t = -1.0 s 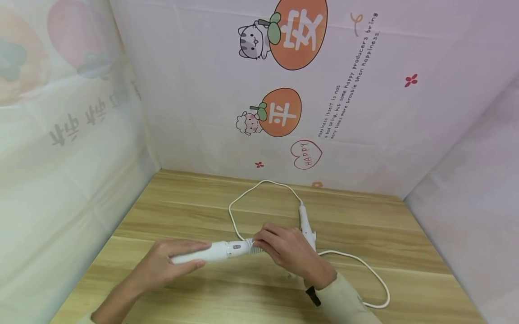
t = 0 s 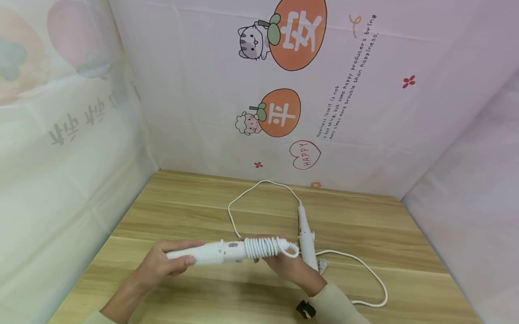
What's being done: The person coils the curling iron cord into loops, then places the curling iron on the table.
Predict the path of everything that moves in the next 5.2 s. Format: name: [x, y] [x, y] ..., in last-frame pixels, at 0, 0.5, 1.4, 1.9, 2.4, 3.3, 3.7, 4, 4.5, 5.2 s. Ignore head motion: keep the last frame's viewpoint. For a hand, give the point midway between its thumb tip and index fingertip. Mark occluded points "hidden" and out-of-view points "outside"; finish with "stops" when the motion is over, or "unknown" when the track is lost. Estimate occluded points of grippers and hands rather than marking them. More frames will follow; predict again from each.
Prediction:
white corded curling iron: [225, 252] [214, 226] [228, 254] [228, 271] [227, 250] [225, 238] [232, 252] [230, 265] [223, 264] [208, 243]
left hand: [202, 252] [197, 235] [212, 258] [207, 268] [206, 251] [211, 247] [216, 259] [214, 269] [206, 266] [193, 246]
right hand: [255, 250] [251, 246] [258, 249] [255, 257] [256, 254] [254, 254] [252, 252] [245, 254] [243, 262] [224, 240]

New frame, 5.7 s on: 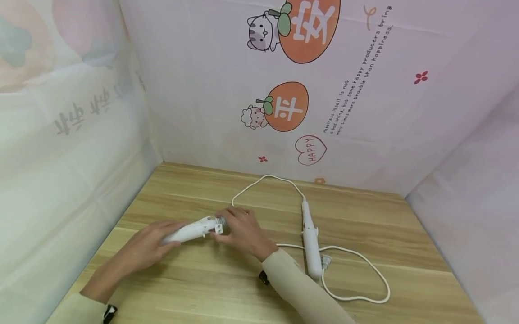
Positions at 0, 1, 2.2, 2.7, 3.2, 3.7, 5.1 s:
white corded curling iron: [205, 226] [195, 218] [201, 221] [199, 228] stops
left hand: [189, 233] [182, 231] [184, 226] [210, 207] [234, 197] [244, 192] [271, 187]
right hand: [218, 225] [208, 216] [217, 213] [242, 203] [270, 200] [289, 201] [312, 225]

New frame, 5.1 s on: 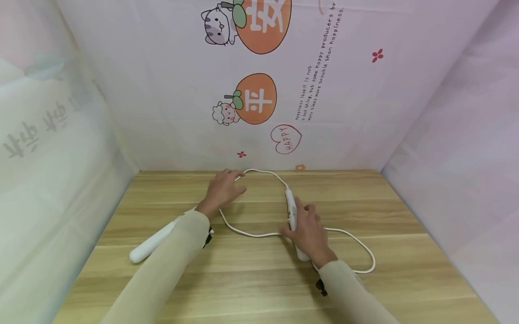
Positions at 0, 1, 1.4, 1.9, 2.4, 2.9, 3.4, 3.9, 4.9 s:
white corded curling iron: [294, 220] [307, 219] [311, 212] [312, 212] [316, 215] [319, 215] [319, 219] [318, 215] [309, 226]
left hand: [250, 181] [262, 188] [268, 190] [276, 191] [288, 195] [292, 201] [286, 211] [282, 211] [269, 217]
right hand: [293, 212] [318, 215] [327, 212] [330, 214] [332, 221] [335, 223] [341, 224] [346, 218] [337, 231]

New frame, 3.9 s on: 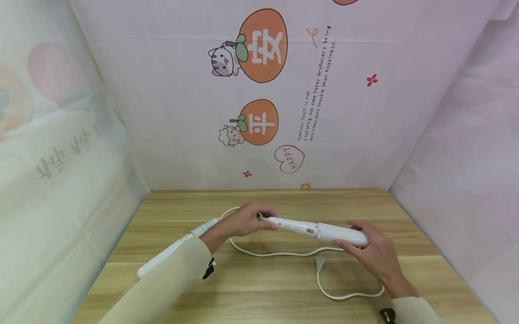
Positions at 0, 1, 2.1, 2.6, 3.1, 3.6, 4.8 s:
white corded curling iron: [317, 230] [306, 241] [334, 217] [332, 216] [318, 239] [325, 228] [314, 243]
left hand: [284, 226] [270, 232] [270, 227] [269, 226] [266, 219] [279, 218] [269, 211]
right hand: [347, 234] [337, 247] [365, 227] [360, 227] [350, 241] [355, 235] [345, 245]

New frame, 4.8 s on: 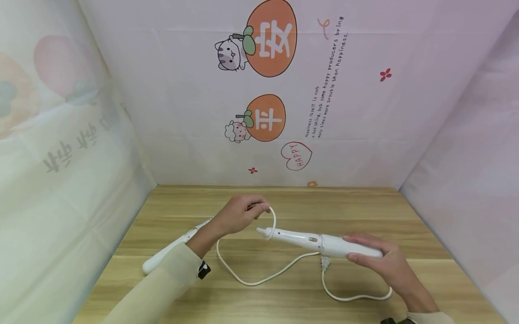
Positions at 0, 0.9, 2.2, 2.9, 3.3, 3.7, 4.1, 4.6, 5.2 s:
white corded curling iron: [321, 244] [313, 227] [311, 248] [312, 223] [312, 216] [305, 232] [304, 246] [306, 232] [304, 223]
left hand: [274, 211] [264, 234] [268, 226] [267, 228] [268, 226] [260, 215] [261, 221] [263, 233] [260, 234]
right hand: [353, 247] [346, 233] [342, 249] [340, 230] [340, 226] [336, 235] [335, 244] [335, 234] [334, 226]

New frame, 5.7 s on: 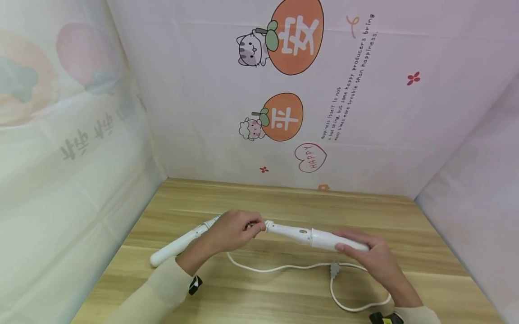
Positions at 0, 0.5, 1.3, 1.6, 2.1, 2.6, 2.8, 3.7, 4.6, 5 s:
white corded curling iron: [311, 237] [314, 251] [317, 231] [316, 226] [317, 224] [312, 247] [312, 251] [321, 222] [310, 233] [306, 250]
left hand: [269, 230] [274, 232] [282, 228] [280, 238] [276, 235] [271, 228] [273, 232] [284, 236] [271, 230] [270, 226]
right hand: [342, 240] [346, 250] [349, 235] [348, 232] [349, 231] [345, 248] [347, 251] [354, 230] [342, 237] [338, 250]

